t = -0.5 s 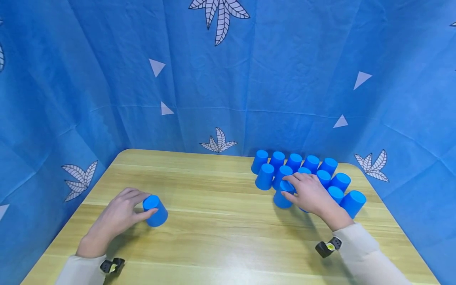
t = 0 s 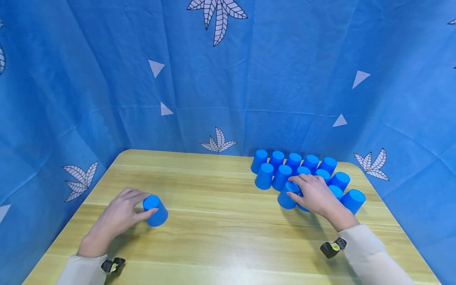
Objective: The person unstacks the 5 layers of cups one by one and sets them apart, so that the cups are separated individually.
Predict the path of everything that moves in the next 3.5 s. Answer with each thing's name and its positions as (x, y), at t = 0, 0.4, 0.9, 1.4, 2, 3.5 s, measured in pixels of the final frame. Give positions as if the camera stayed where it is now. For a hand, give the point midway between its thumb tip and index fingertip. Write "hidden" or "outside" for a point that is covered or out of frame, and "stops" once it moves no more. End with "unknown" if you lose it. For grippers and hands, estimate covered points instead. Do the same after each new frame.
blue plastic cup: (155, 211) (155, 211) (166, 206) (186, 202) (219, 201) (269, 192)
left hand: (156, 201) (156, 202) (165, 198) (187, 195) (220, 193) (272, 185)

